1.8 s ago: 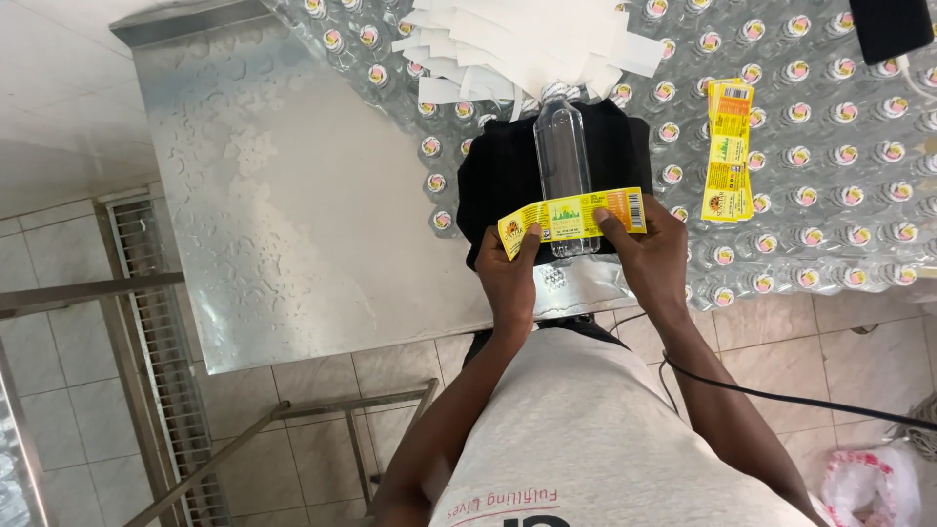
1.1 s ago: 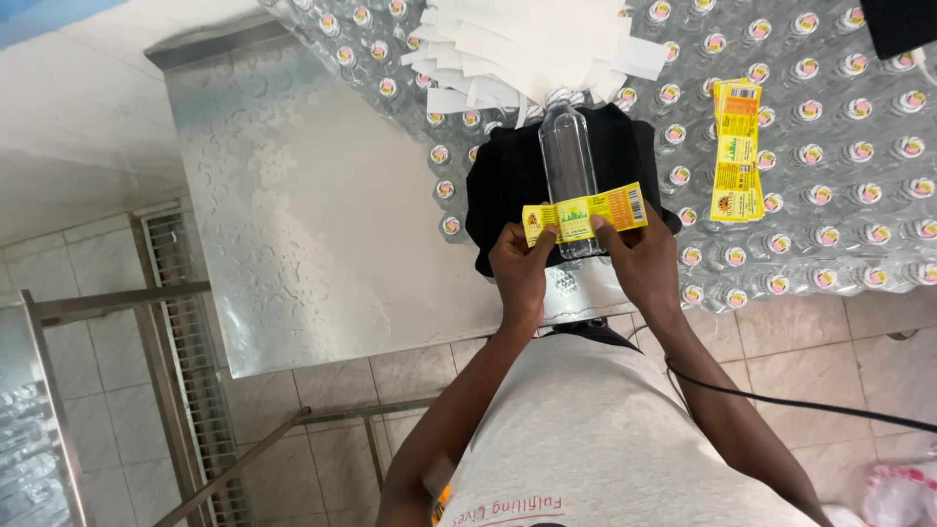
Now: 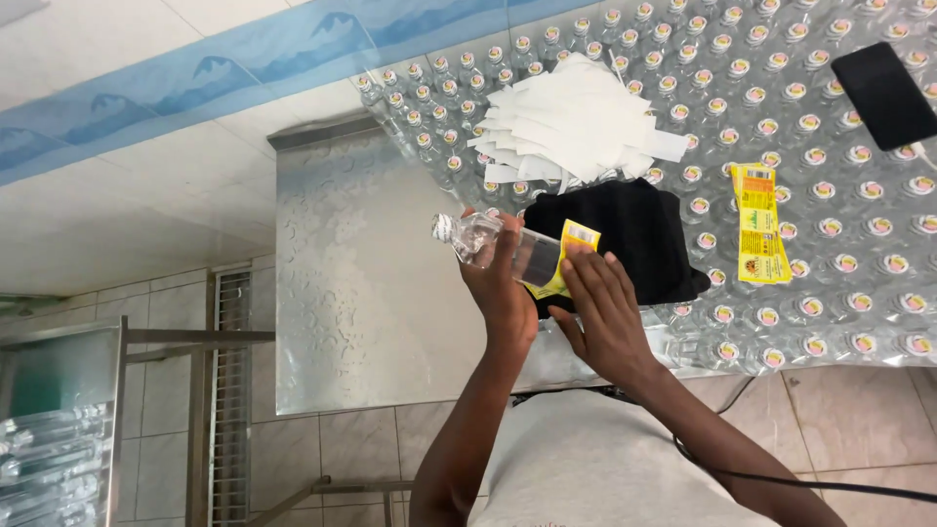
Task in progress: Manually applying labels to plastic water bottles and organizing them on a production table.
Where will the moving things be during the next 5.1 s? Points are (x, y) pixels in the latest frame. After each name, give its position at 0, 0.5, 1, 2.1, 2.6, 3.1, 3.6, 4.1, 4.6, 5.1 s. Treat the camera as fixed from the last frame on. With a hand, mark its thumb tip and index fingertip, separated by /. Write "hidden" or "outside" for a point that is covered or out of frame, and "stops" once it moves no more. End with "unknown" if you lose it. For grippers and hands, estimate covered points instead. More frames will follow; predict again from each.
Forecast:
clear plastic bottle: (515, 253) (525, 259) (671, 232) (479, 366) outside outside hidden hidden hidden hidden
yellow bottle label: (559, 275) (576, 287) (580, 254) hidden outside outside hidden hidden hidden hidden
clear plastic bottle: hidden hidden hidden hidden hidden hidden hidden hidden (446, 186) (436, 210)
left hand: (516, 222)/(471, 211) (535, 230)/(481, 201) (608, 292)/(572, 249) (496, 357)/(456, 334) outside outside outside (367, 327)/(355, 317) (461, 183)/(436, 157) (446, 208)/(405, 184)
right hand: (544, 305)/(562, 259) (602, 292)/(596, 268) (605, 260)/(653, 224) (494, 398)/(458, 341) (462, 377)/(412, 346) (439, 379)/(400, 357) (430, 390)/(395, 370) (500, 369)/(489, 346) (638, 397)/(634, 383) (752, 332)/(754, 300)

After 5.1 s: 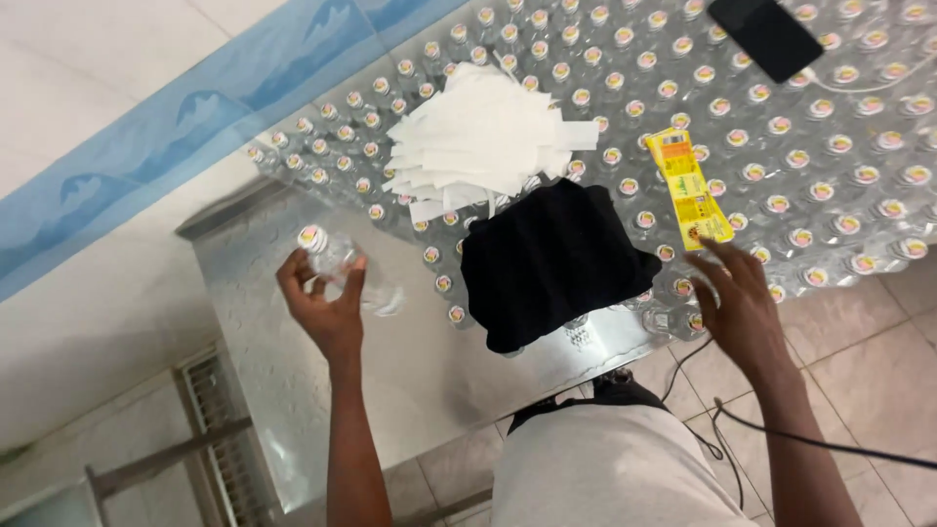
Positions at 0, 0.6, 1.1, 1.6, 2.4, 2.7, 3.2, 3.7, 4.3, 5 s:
clear plastic bottle: (348, 271) (541, 260) (550, 256) stops
yellow bottle label: (688, 187) (688, 187) (681, 187) (688, 286) (626, 277) (662, 305) (675, 293) (668, 297) (613, 278) (706, 267)
white label backing strip: hidden hidden hidden (688, 286) (627, 275) (656, 282) (673, 292) (666, 297) (608, 275) (650, 262)
left hand: (359, 263)/(308, 252) (534, 212)/(502, 218) (541, 216)/(510, 210) (677, 264)/(666, 230) (616, 277)/(615, 270) (640, 291)/(633, 285) (655, 297)/(648, 296) (654, 301)/(646, 299) (563, 260)/(559, 258) (631, 296)/(628, 274)
right hand: (693, 285)/(685, 255) (689, 253)/(679, 224) (691, 248)/(688, 238) (687, 257)/(711, 195) (625, 286)/(628, 262) (656, 282)/(653, 273) (683, 283)/(668, 275) (669, 279)/(663, 270) (685, 312)/(681, 314) (746, 253)/(732, 248)

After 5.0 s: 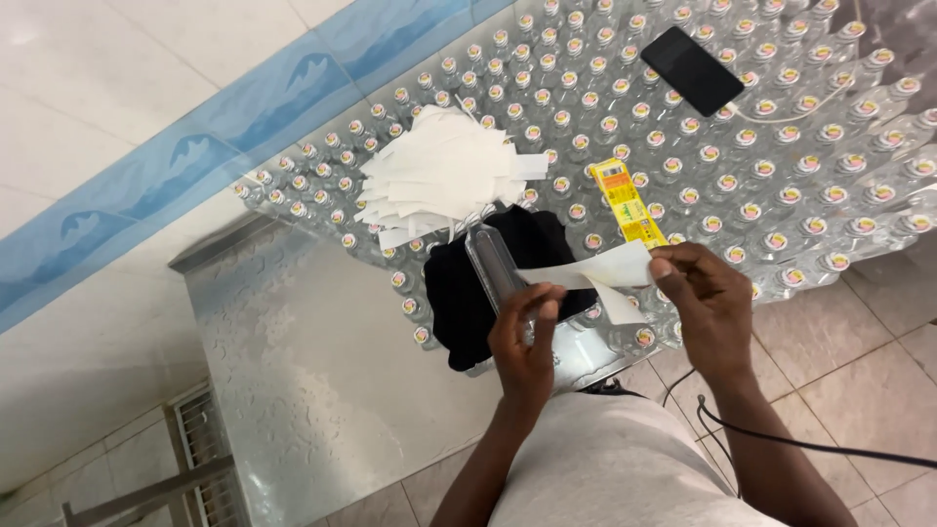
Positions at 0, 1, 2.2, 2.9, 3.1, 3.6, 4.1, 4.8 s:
clear plastic bottle: (496, 269) (496, 269) (496, 269) (496, 269) (496, 269) (496, 269) (495, 273) (413, 316)
yellow bottle label: (618, 278) (640, 218) (493, 274) (520, 312) (520, 313) (520, 314) (520, 305) (477, 334)
white label backing strip: (571, 275) (499, 197) hidden hidden hidden hidden hidden hidden
left hand: (553, 305)/(552, 286) (438, 177)/(446, 178) (472, 294)/(459, 279) (502, 329)/(491, 324) (504, 329)/(492, 327) (503, 328)/(496, 331) (508, 318)/(498, 316) (394, 297)/(363, 257)
right hand: (654, 265)/(645, 261) (718, 234)/(715, 236) (538, 334)/(521, 325) (540, 304)/(553, 295) (539, 309)/(551, 291) (540, 309)/(546, 292) (520, 318)/(559, 288) (493, 357)/(506, 263)

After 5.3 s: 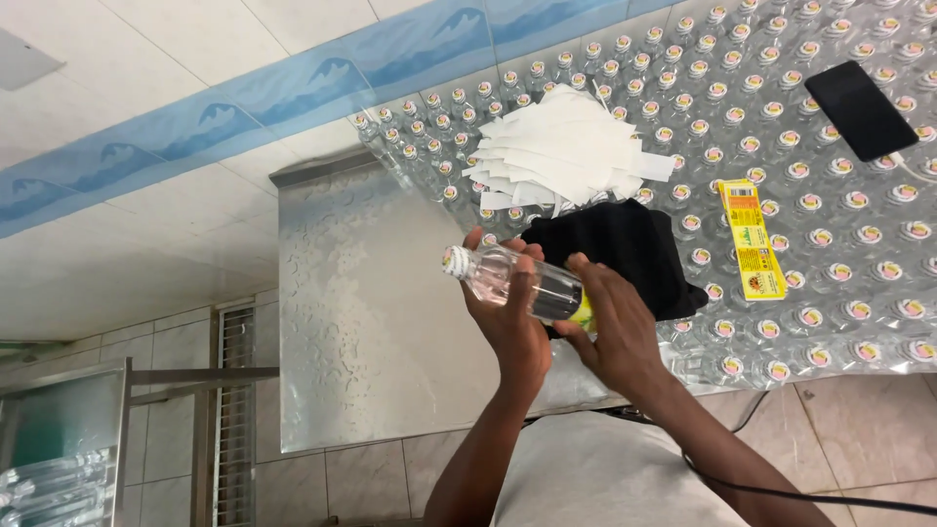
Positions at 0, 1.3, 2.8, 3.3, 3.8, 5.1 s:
clear plastic bottle: (524, 285) (622, 293) outside hidden hidden hidden
yellow bottle label: (581, 310) (539, 299) outside hidden hidden hidden
left hand: (530, 255)/(478, 232) (562, 320)/(528, 285) outside outside (402, 312)/(378, 308) (527, 241)/(502, 231)
right hand: (549, 323)/(575, 255) (561, 330)/(617, 274) outside (413, 446)/(399, 457) (535, 356)/(529, 358) (750, 317)/(740, 285)

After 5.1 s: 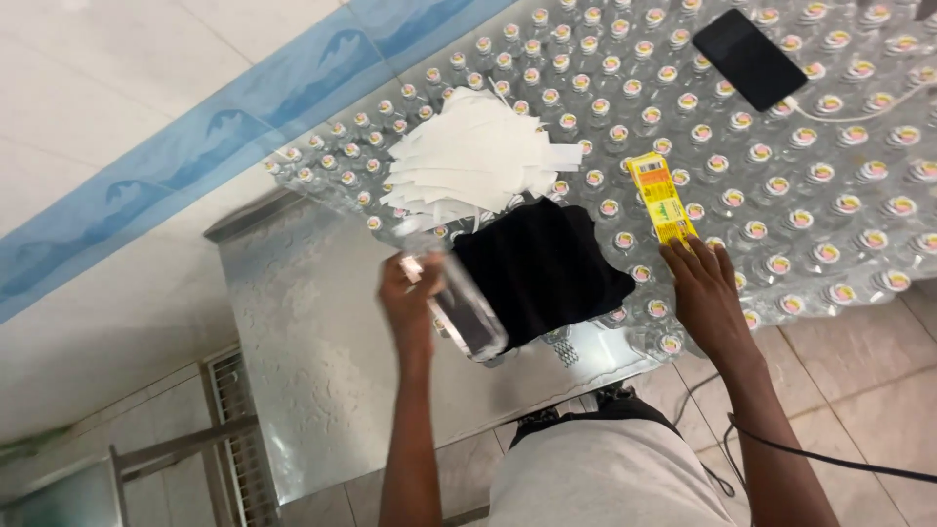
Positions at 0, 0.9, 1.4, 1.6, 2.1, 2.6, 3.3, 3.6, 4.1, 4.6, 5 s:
clear plastic bottle: (461, 305) (525, 273) (515, 265) stops
yellow bottle label: (665, 206) (668, 219) (633, 301) (605, 293) (595, 279) (619, 294) (612, 324) (648, 287) (682, 271) (681, 205) (746, 249)
white label backing strip: hidden hidden (634, 303) (605, 295) (595, 280) (613, 282) (608, 320) (617, 281) (641, 273) (523, 173) (447, 157)
left hand: (438, 257)/(415, 251) (511, 242)/(492, 229) (617, 278)/(615, 254) (580, 271)/(580, 258) (575, 274)/(583, 268) (580, 284)/(584, 282) (589, 279)/(590, 274) (581, 291)/(573, 268) (630, 284)/(634, 268) (456, 155)/(462, 155) (408, 156)/(390, 154)
right hand: (679, 280)/(662, 251) (702, 249)/(698, 240) (629, 279)/(641, 229) (600, 278)/(619, 241) (585, 294)/(590, 264) (631, 265)/(629, 257) (623, 290)/(624, 267) (694, 263)/(690, 260) (649, 285)/(644, 278) (767, 238)/(767, 234) (781, 264)/(779, 258)

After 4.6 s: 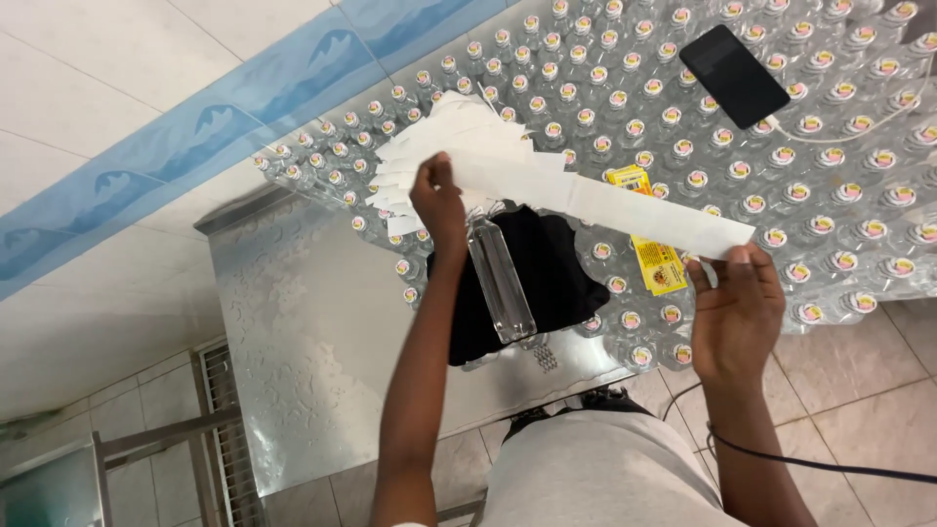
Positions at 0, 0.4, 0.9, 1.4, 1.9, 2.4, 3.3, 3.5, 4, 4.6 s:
clear plastic bottle: (499, 278) (499, 278) (499, 278) (499, 278) (499, 278) (499, 278) (480, 261) (432, 286) (395, 329) (379, 348)
yellow bottle label: (659, 220) (717, 268) (535, 308) (501, 304) (511, 310) (513, 309) (504, 304) (485, 326) (442, 335) (415, 385)
white label backing strip: (508, 179) (434, 159) hidden hidden hidden hidden hidden hidden hidden hidden
left hand: (441, 158)/(449, 158) (395, 157)/(378, 154) (524, 340)/(510, 311) (477, 323)/(472, 311) (499, 321)/(485, 318) (500, 320)/(489, 314) (440, 323)/(411, 302) (406, 312)/(344, 265) (376, 305)/(341, 292) (386, 343)/(324, 293)
right hand: (739, 256)/(739, 253) (750, 284)/(748, 278) (540, 347)/(537, 316) (532, 326)/(539, 316) (532, 308)/(544, 295) (534, 307)/(545, 292) (511, 331)/(538, 290) (495, 356)/(517, 288) (434, 373)/(431, 328) (429, 380)/(420, 314)

